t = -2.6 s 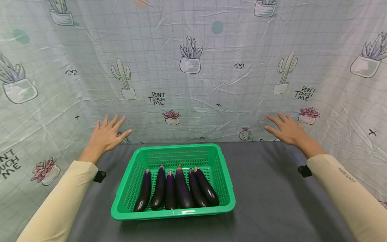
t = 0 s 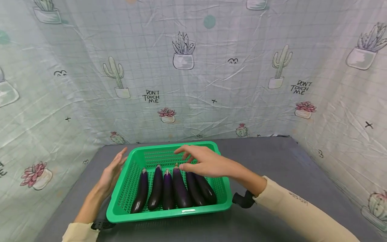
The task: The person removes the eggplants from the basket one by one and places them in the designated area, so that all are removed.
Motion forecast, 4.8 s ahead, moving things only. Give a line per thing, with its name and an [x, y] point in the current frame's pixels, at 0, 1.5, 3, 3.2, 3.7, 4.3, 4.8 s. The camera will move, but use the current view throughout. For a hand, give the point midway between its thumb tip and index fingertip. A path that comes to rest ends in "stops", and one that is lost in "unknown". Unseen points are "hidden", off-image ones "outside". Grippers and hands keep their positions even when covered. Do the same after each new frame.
dark purple eggplant: [141, 192] [141, 192] [141, 191] [142, 187] [150, 170] [184, 156] [211, 152]
left hand: [122, 151] [132, 152] stops
right hand: [175, 161] [131, 180] [134, 180] [135, 176] [143, 160] [178, 144] [207, 140]

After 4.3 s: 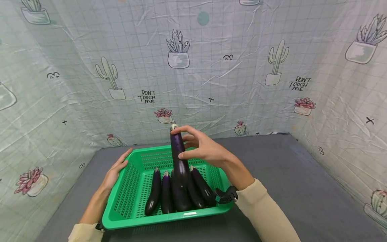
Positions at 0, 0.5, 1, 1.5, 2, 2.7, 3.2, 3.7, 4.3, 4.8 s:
dark purple eggplant: [180, 157] [207, 153] [223, 145] [235, 139] [236, 143] [238, 149] [237, 151] [237, 155] stops
right hand: [174, 145] [203, 141] [220, 134] [232, 129] [232, 135] [233, 142] [231, 145] [232, 149] stops

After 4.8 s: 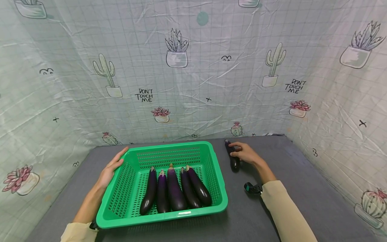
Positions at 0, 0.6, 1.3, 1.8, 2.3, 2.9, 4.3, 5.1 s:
right hand: [229, 150] [229, 149] [229, 151] [230, 150] [231, 142] [220, 133] [146, 164] [141, 178]

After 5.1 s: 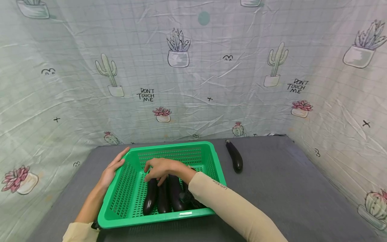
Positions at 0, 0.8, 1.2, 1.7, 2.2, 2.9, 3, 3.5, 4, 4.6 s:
dark purple eggplant: [151, 192] [148, 194] [146, 194] [144, 192] [144, 182] [154, 165] [157, 163] [177, 157] [196, 154] [212, 151]
right hand: [142, 177] [136, 193] [136, 194] [134, 190] [134, 180] [147, 163] [151, 161] [171, 156] [191, 151] [208, 147]

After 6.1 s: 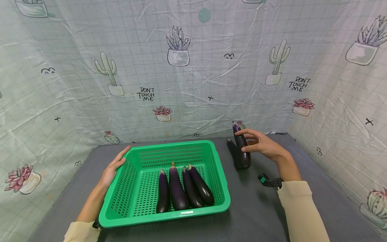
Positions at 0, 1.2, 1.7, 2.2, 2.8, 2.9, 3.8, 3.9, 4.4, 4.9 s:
dark purple eggplant: [242, 145] [249, 153] stops
right hand: [237, 142] [243, 148] stops

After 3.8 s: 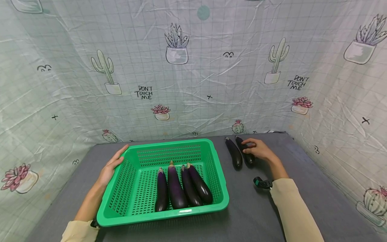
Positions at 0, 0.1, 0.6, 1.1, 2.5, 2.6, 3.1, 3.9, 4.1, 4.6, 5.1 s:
right hand: [242, 147] [241, 147] [243, 147] [242, 147] [241, 138] [238, 135] [225, 132] [166, 149] [156, 159] [148, 174] [149, 181]

